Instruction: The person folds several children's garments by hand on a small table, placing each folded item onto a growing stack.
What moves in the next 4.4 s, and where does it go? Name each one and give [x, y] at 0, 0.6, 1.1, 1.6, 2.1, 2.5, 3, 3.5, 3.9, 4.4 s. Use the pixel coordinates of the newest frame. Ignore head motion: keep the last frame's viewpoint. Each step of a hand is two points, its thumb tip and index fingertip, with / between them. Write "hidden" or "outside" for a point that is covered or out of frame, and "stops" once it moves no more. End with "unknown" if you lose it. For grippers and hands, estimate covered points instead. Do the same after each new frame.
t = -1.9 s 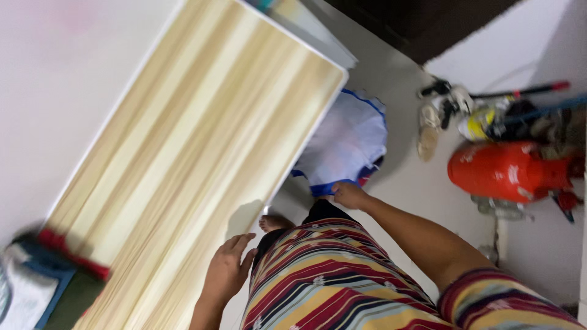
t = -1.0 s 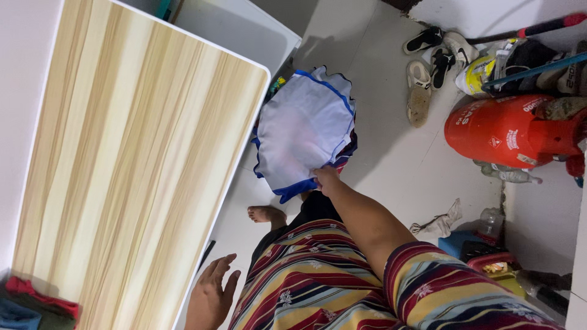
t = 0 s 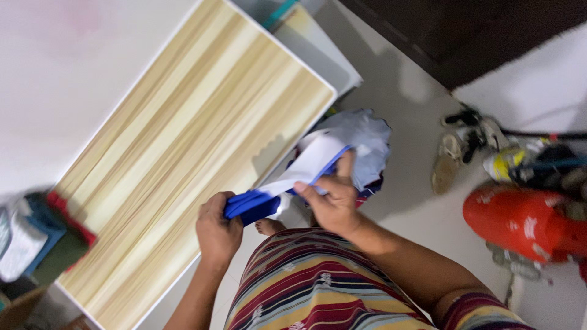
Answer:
royal blue and white long-sleeve shirt: [293, 174] [193, 279] [180, 176] [229, 161] [228, 162] [243, 155] [226, 162] [242, 151] [237, 154] [234, 157]
left hand: [231, 213]/[232, 198] [141, 325]/[145, 296] [81, 192]/[42, 176] [212, 236]/[203, 219] [225, 251]/[226, 249] [256, 238]/[251, 233] [212, 219]/[223, 210] [234, 211]/[229, 201] [232, 211]/[226, 202] [209, 198]/[209, 193]
right hand: [294, 187]/[294, 178] [258, 242]/[255, 226] [201, 119]/[185, 100] [299, 153]/[293, 131] [286, 152]/[276, 134] [253, 199]/[247, 193] [243, 196]/[249, 211] [269, 181]/[268, 169] [266, 81]/[256, 65] [269, 140]/[260, 121]

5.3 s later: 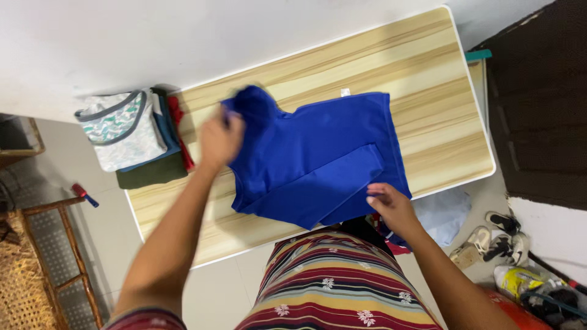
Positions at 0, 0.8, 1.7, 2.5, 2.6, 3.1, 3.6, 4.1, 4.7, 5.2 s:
royal blue and white long-sleeve shirt: [316, 158] [316, 154] [318, 155] [316, 165] [316, 168] [313, 161] [316, 159] [316, 158] [322, 158] [323, 174]
left hand: [237, 115]/[232, 116] [276, 178]/[274, 160] [288, 143]/[295, 119] [304, 235]/[308, 213] [303, 233]/[310, 216] [291, 194]/[288, 186] [321, 206]/[323, 185] [279, 209]/[272, 183] [273, 142]/[269, 127] [281, 189]/[283, 180]
right hand: [370, 198]/[371, 186] [328, 168]/[323, 144] [330, 170]/[313, 152] [392, 211]/[381, 202] [393, 212]/[381, 204] [391, 173]/[391, 164] [363, 193]/[357, 179] [382, 198]/[376, 175] [383, 118]/[375, 105] [404, 153]/[393, 152]

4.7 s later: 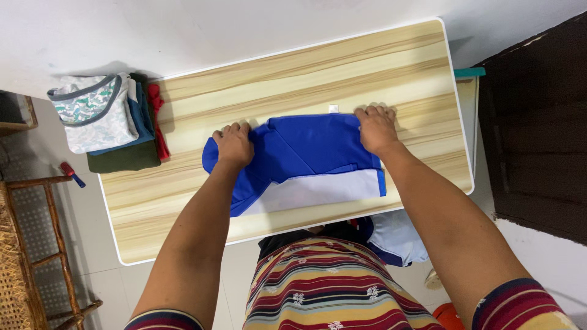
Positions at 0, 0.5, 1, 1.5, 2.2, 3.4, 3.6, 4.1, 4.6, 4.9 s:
royal blue and white long-sleeve shirt: [298, 163] [295, 179] [295, 178] [292, 181] [293, 180] [268, 179] [261, 181] [241, 183] [244, 186] [239, 190]
left hand: [249, 142]/[247, 127] [250, 192]/[254, 183] [292, 177]/[282, 153] [259, 187]/[248, 166] [279, 206]/[277, 186] [286, 204]/[285, 184] [262, 181]/[262, 177] [224, 175]/[226, 178] [230, 192]/[224, 179] [231, 209]/[206, 182]
right hand: [362, 127]/[356, 113] [379, 164]/[369, 163] [301, 188]/[299, 163] [365, 166]/[392, 144] [369, 167]/[376, 164] [319, 181]/[327, 176] [294, 185]/[296, 176] [250, 195]/[248, 181] [261, 210]/[259, 182] [261, 216]/[252, 184]

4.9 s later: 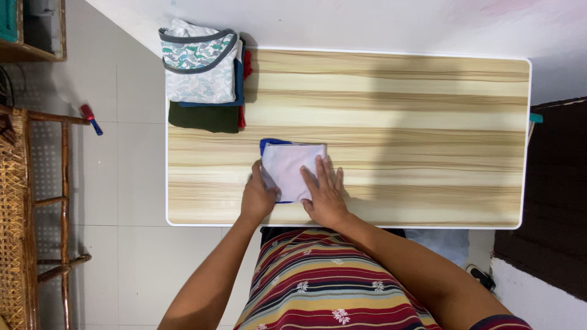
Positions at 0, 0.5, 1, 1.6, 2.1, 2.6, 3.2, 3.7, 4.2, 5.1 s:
royal blue and white long-sleeve shirt: [293, 171] [289, 171] [277, 165] [251, 179] [189, 81] [158, 41] [120, 16] stops
navy and pale blue long-sleeve shirt: [442, 245] [442, 245] [442, 245] [442, 245] [442, 245] [442, 245] [442, 245] [442, 245] [468, 238] outside
left hand: [278, 187]/[259, 156] [287, 177]/[275, 149] [273, 165]/[277, 160] [251, 190]/[255, 162] [191, 94]/[180, 64] [201, 89]/[185, 61] [273, 228]/[280, 214] [311, 235]/[317, 220] [319, 247]/[325, 233] [349, 228]/[349, 208]
right hand: [303, 200]/[303, 167] [299, 202]/[300, 168] [295, 177]/[298, 161] [293, 172]/[300, 152] [244, 95]/[249, 61] [234, 77]/[248, 46] [366, 207]/[367, 195] [353, 230]/[355, 224] [353, 230]/[354, 226] [374, 251]/[385, 224]

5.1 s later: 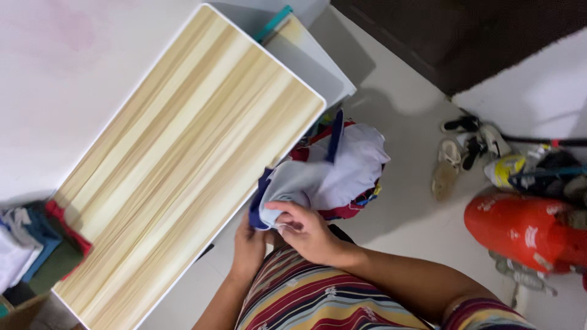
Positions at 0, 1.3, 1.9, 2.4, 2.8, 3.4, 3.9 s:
navy and pale blue long-sleeve shirt: [292, 186] outside outside outside outside [106, 195] [16, 239]
right hand: [279, 229]/[268, 204] [37, 121]/[26, 120] [282, 167]/[272, 161] [315, 154]/[311, 150] [282, 137]/[283, 128] [288, 127]/[297, 117] [303, 147]/[308, 144]

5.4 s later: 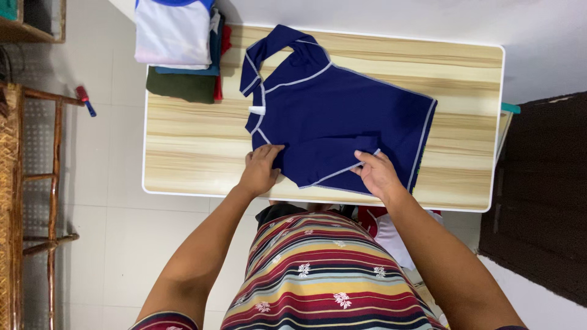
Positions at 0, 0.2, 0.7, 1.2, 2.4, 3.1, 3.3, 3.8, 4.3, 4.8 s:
navy and pale blue long-sleeve shirt: [339, 128] [336, 129] [341, 133] [335, 133] [341, 134] [332, 135] [331, 138] [326, 141] stops
left hand: [279, 170]/[283, 147] [273, 160]/[276, 157] [273, 162]/[278, 148] [305, 201]/[311, 176] [243, 81]/[242, 86] [279, 152]/[283, 138] [277, 122]/[284, 107] [298, 115]/[311, 95] [304, 131]/[315, 107] [282, 186]/[283, 166]
right hand: [357, 151]/[355, 146] [369, 134]/[365, 129] [407, 132]/[419, 121] [383, 141]/[383, 116] [360, 177]/[358, 165] [359, 161]/[356, 159] [380, 170]/[383, 164] [381, 173]/[382, 173] [362, 195]/[365, 193] [375, 214]/[377, 199]

